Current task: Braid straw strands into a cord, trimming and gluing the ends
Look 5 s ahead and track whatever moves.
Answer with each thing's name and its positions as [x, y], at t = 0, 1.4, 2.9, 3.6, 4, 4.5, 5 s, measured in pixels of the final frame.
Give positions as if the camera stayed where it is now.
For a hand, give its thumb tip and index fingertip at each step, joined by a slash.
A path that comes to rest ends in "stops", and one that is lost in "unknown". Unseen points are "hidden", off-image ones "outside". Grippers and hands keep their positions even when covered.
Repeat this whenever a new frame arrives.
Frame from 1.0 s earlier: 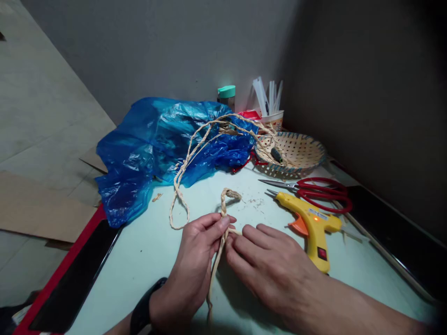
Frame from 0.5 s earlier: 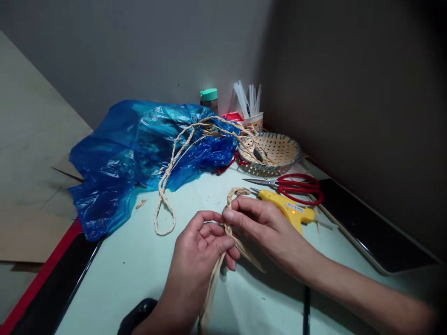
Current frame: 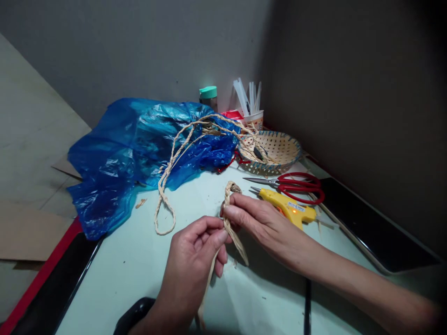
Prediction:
short braided straw cord: [228, 216] [225, 199] [215, 216] [225, 214] [218, 211] [222, 202] [217, 210]
left hand: [228, 226]/[228, 231] [233, 241]/[244, 224] [220, 216]/[221, 228] [227, 224]/[230, 221] [216, 219]/[215, 207] [227, 240]/[235, 233] [224, 216]/[227, 219]
right hand: [223, 210]/[235, 228] [228, 206]/[231, 220] [226, 226]/[226, 245] [222, 212]/[225, 226] [222, 219]/[220, 232] [223, 209]/[220, 222] [223, 219]/[216, 219]

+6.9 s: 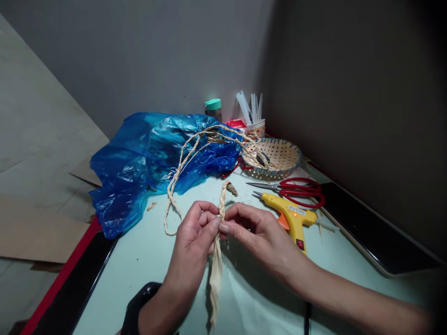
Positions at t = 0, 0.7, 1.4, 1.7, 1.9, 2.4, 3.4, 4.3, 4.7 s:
short braided straw cord: [222, 216] [235, 201] [225, 210] [225, 210] [219, 207] [216, 205] [232, 206] [223, 212] [214, 210]
left hand: [221, 213]/[218, 215] [234, 237]/[236, 226] [230, 214]/[231, 219] [227, 220]/[233, 233] [223, 216]/[226, 234] [221, 211]/[226, 219] [218, 219]/[222, 222] [231, 218]/[231, 223] [222, 215]/[217, 233]
right hand: [219, 221]/[222, 231] [232, 203]/[235, 218] [228, 218]/[226, 227] [232, 222]/[229, 218] [230, 226]/[234, 237] [222, 238]/[225, 244] [228, 214]/[225, 228] [229, 218]/[218, 223] [232, 220]/[233, 232]

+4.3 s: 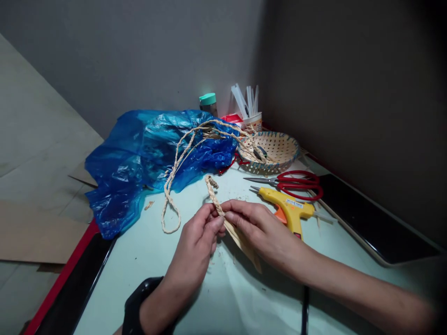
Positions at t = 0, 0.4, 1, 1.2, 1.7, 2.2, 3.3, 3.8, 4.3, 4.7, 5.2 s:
short braided straw cord: [219, 208] [209, 207] [209, 203] [218, 204] [218, 204] [227, 198] [206, 205] [204, 204] [218, 206] [227, 200] [230, 198]
left hand: [226, 214]/[227, 218] [217, 211]/[213, 229] [218, 211]/[218, 219] [221, 213]/[217, 213] [222, 214]/[219, 209] [226, 230]/[236, 233] [214, 214]/[210, 231] [213, 211]/[209, 222] [218, 210]/[212, 211] [214, 216]/[219, 222] [220, 225]/[229, 222]
right hand: [224, 214]/[214, 219] [227, 216]/[229, 228] [216, 233]/[216, 235] [214, 223]/[216, 225] [222, 215]/[227, 225] [222, 211]/[232, 216] [227, 219]/[227, 225] [214, 244]/[211, 244] [211, 232]/[220, 229] [219, 216]/[230, 222] [222, 213]/[231, 218]

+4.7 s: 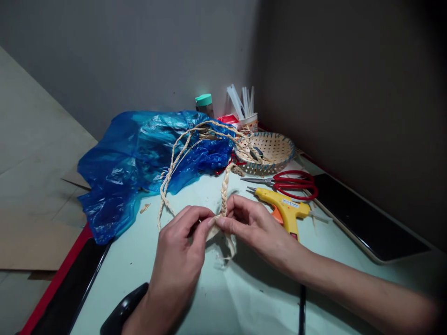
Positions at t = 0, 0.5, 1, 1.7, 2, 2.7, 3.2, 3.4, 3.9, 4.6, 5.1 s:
short braided straw cord: [223, 201] [226, 199] [217, 203] [211, 204] [211, 199] [222, 206] [224, 204] [224, 204] [221, 189] [223, 203] [219, 203]
left hand: [210, 218]/[216, 224] [217, 227]/[226, 223] [215, 222]/[220, 223] [213, 217]/[214, 229] [214, 214]/[219, 224] [216, 214]/[218, 232] [217, 216]/[219, 237] [216, 218]/[217, 237] [208, 209]/[210, 230] [219, 216]/[222, 216] [213, 218]/[215, 221]
right hand: [215, 218]/[227, 223] [219, 215]/[228, 220] [217, 214]/[220, 225] [220, 226]/[220, 235] [221, 233]/[215, 237] [234, 200]/[234, 206] [238, 196]/[237, 199] [238, 194]/[238, 199] [238, 184]/[241, 193] [227, 187]/[228, 198] [222, 197]/[213, 187]

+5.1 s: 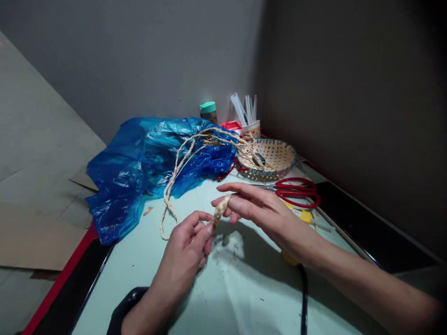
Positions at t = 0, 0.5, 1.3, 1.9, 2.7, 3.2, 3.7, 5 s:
short braided straw cord: [221, 208] [223, 211] [220, 213] [217, 221] [214, 212] [219, 213] [214, 208] [213, 215]
left hand: [215, 223]/[217, 226] [198, 221]/[206, 209] [186, 225]/[199, 205] [177, 233]/[193, 203] [186, 217]/[194, 204] [183, 224]/[192, 211] [191, 213]/[200, 193] [201, 221]/[204, 206]
right hand: [224, 202]/[216, 193] [226, 211]/[214, 199] [222, 229]/[212, 200] [225, 232]/[222, 209] [226, 217]/[222, 200] [223, 225]/[221, 182] [227, 219]/[218, 202] [232, 224]/[220, 225]

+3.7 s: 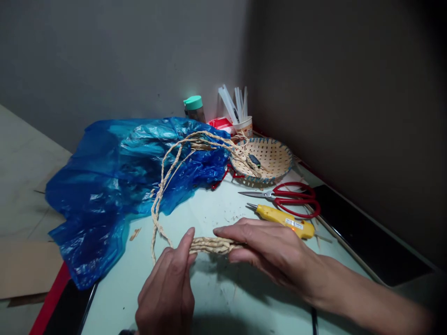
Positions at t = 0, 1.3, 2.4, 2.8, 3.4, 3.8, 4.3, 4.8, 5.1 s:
short braided straw cord: [214, 246] [214, 252] [215, 252] [213, 251] [208, 246] [211, 249] [206, 287] [196, 290] [198, 271]
left hand: [187, 249]/[196, 227] [199, 257]/[201, 243] [193, 270]/[209, 249] [195, 264]/[209, 250] [179, 262]/[182, 237] [222, 257]/[211, 231] [214, 285]/[212, 273] [208, 283]/[209, 280] [209, 270]/[208, 264]
right hand: [232, 263]/[219, 239] [238, 266]/[223, 265] [227, 257]/[233, 260] [224, 258]/[213, 245] [229, 250]/[219, 246] [231, 253]/[219, 249] [231, 292]/[237, 231] [229, 290]/[216, 275] [229, 284]/[218, 284]

